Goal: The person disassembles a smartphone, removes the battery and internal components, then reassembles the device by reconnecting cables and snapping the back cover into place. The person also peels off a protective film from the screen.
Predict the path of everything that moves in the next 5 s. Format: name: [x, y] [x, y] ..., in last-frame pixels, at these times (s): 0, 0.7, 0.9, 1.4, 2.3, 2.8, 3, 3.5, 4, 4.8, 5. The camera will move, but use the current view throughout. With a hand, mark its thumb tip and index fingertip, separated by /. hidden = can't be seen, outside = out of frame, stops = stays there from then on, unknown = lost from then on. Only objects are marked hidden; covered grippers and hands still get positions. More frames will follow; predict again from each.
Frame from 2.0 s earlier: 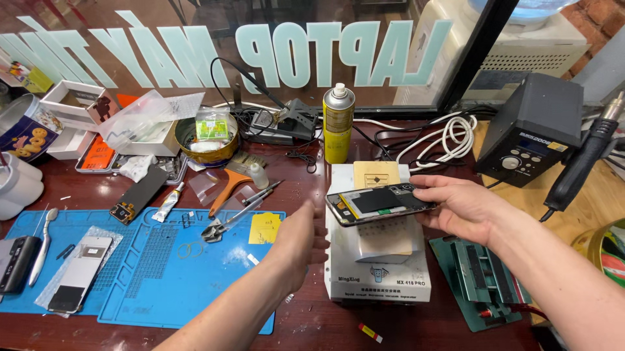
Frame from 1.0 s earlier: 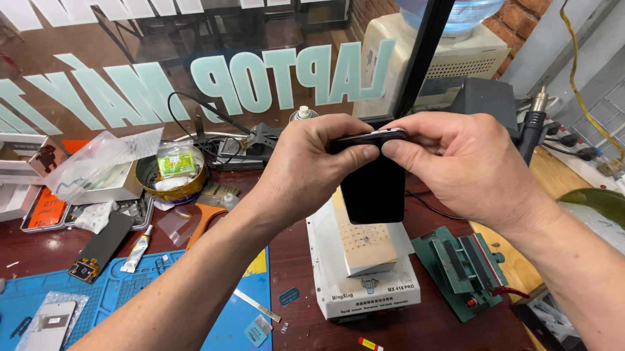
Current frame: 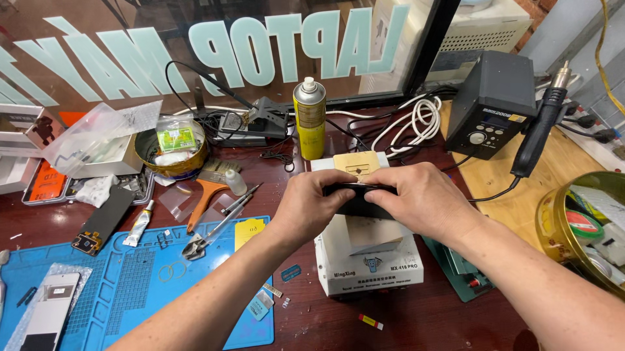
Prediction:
black smartphone without back cover: [361, 200] [375, 203] [383, 206] [391, 202] [406, 194] [404, 159] [400, 159] [395, 166] [384, 204] [365, 181] [357, 185]
left hand: [350, 193]/[351, 179] [351, 199]/[352, 179] [374, 195]/[376, 184] [380, 192]/[381, 179] [405, 188]/[404, 180] [390, 151]/[389, 138] [387, 153]/[384, 138] [380, 164]/[379, 151] [377, 197]/[377, 189] [354, 137]/[355, 172] [357, 158]/[375, 173]
right hand: [369, 196]/[366, 183] [392, 197]/[391, 182] [393, 196]/[391, 187] [408, 195]/[405, 186] [427, 195]/[431, 173] [454, 146]/[444, 132] [446, 152]/[435, 138] [437, 163]/[426, 151] [394, 196]/[389, 182] [404, 166]/[403, 152] [407, 158]/[412, 127]

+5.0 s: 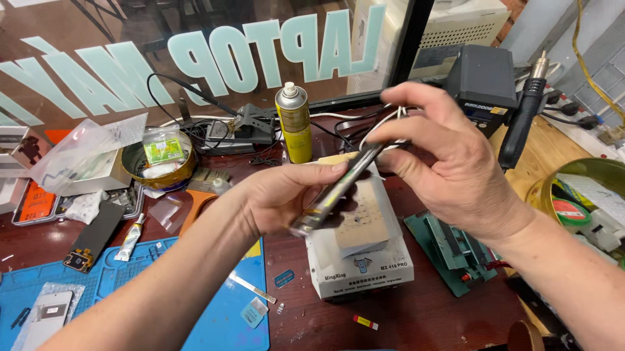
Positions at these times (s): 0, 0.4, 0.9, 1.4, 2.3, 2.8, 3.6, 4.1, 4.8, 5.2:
black smartphone without back cover: [340, 187] [348, 167] [353, 173] [356, 181] [362, 182] [340, 181] [250, 209] [211, 226] [222, 222] [228, 227]
small clear plastic film: hidden hidden hidden [377, 152] [376, 136] [375, 123] [310, 156] [286, 157] [257, 157] [271, 158]
left hand: [339, 160]/[360, 173] [350, 144]/[359, 143] [360, 153]/[361, 149] [363, 160]/[360, 158] [350, 153]/[367, 152] [324, 138]/[369, 145] [239, 155]/[310, 163] [201, 181]/[273, 166] [192, 169]/[272, 185] [207, 170]/[281, 191]
right hand: [386, 158]/[388, 127] [386, 153]/[371, 146] [389, 157]/[378, 153] [384, 162]/[378, 160] [384, 132]/[380, 140] [388, 125]/[393, 125] [323, 151]/[316, 145] [291, 171]/[280, 159] [284, 166]/[284, 153] [289, 154]/[295, 149]

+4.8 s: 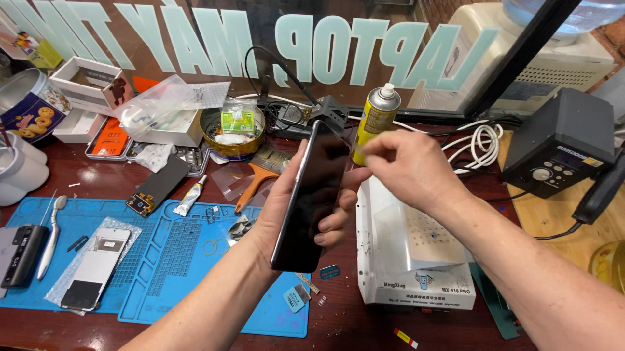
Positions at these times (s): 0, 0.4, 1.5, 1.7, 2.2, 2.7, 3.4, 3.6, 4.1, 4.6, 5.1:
black smartphone without back cover: [312, 197] [321, 202] [289, 198] [313, 192] [405, 165] [445, 165] [460, 178] [452, 173] [376, 202] [362, 180] [385, 183]
small clear plastic film: [347, 144] [365, 149] [359, 173] [358, 177] hidden hidden hidden hidden hidden hidden [360, 145]
left hand: [300, 139]/[368, 174] [320, 143]/[376, 182] [292, 179]/[295, 171] [314, 168]/[321, 158] [408, 137]/[415, 118] [439, 127]/[447, 111] [455, 131]/[466, 118] [457, 136]/[466, 120] [351, 152]/[352, 138] [362, 155]/[364, 136] [366, 145]/[365, 125]
right hand: [373, 159]/[373, 147] [385, 149]/[391, 145] [350, 180]/[346, 166] [367, 166]/[358, 148] [443, 128]/[438, 110] [524, 114]/[519, 95] [516, 124]/[506, 114] [483, 135]/[480, 126] [393, 151]/[384, 141] [381, 132]/[368, 124] [383, 144]/[382, 136]

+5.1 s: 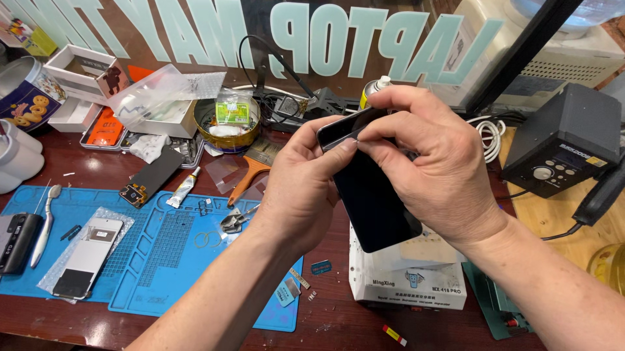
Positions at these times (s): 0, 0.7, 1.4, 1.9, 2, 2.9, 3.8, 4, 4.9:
black smartphone without back cover: [368, 183] [358, 174] [369, 202] [367, 216] [368, 216] [362, 224] stops
small clear plastic film: [342, 143] [359, 157] [384, 163] [399, 176] [400, 176] [398, 185] stops
left hand: [350, 142]/[350, 121] [343, 134]/[353, 122] [363, 151]/[374, 142] [384, 163]/[388, 157] [386, 162]/[390, 158] [390, 168]/[391, 169] stops
right hand: [366, 143]/[365, 134] [368, 170]/[368, 144] [396, 135]/[390, 138] [402, 155]/[409, 157] [402, 156]/[409, 157] [403, 164]/[410, 167] [406, 169]/[409, 174] stops

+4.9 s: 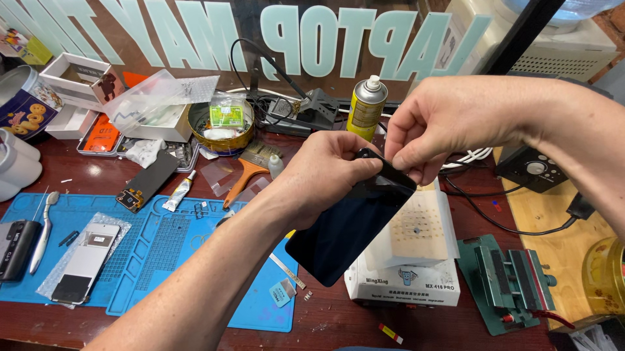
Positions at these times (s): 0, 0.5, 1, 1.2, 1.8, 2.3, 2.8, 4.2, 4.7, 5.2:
black smartphone without back cover: [352, 218] [376, 191] [367, 204] [365, 206] [368, 211] [369, 210] [379, 193] [369, 204] stops
small clear plastic film: [387, 180] [397, 168] [396, 169] [397, 170] [398, 177] [398, 175] [397, 172] [395, 164] stops
left hand: [380, 164]/[381, 163] [381, 150]/[390, 142] [386, 153]/[392, 151] [389, 154]/[391, 154] [391, 164]/[396, 161] [389, 157]/[395, 156] [384, 152]/[393, 143] stops
right hand: [398, 164]/[400, 167] [412, 155]/[408, 151] [407, 155]/[410, 153] [408, 158]/[410, 156] [420, 164]/[418, 164] [417, 159]/[414, 158] [408, 158]/[413, 153] [406, 144]/[407, 145] stops

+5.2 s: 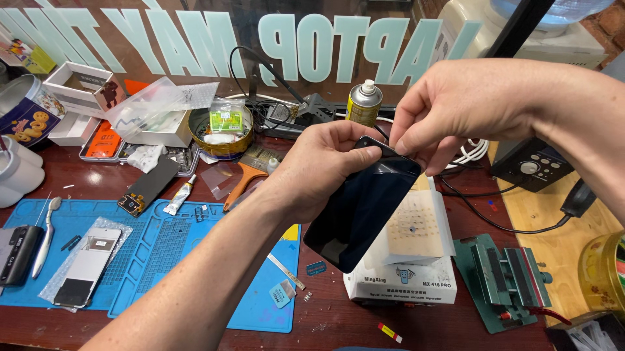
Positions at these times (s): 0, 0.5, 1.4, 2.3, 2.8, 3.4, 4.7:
black smartphone without back cover: [363, 205] [364, 210] [370, 203] [379, 197] [377, 206] [373, 212] [370, 214]
small clear plastic film: [390, 167] [393, 169] [399, 165] [405, 161] [408, 167] stops
left hand: [379, 152]/[385, 145] [388, 157]/[382, 153] [390, 154]/[387, 145] [394, 155]/[393, 138] [400, 159]/[399, 141] [397, 162]/[395, 153] [395, 161]/[392, 153]
right hand: [395, 149]/[401, 150] [398, 154]/[401, 155] [398, 154]/[406, 154] [406, 145]/[410, 148] [414, 151]/[416, 153] [406, 152]/[409, 158] [400, 150]/[393, 140]

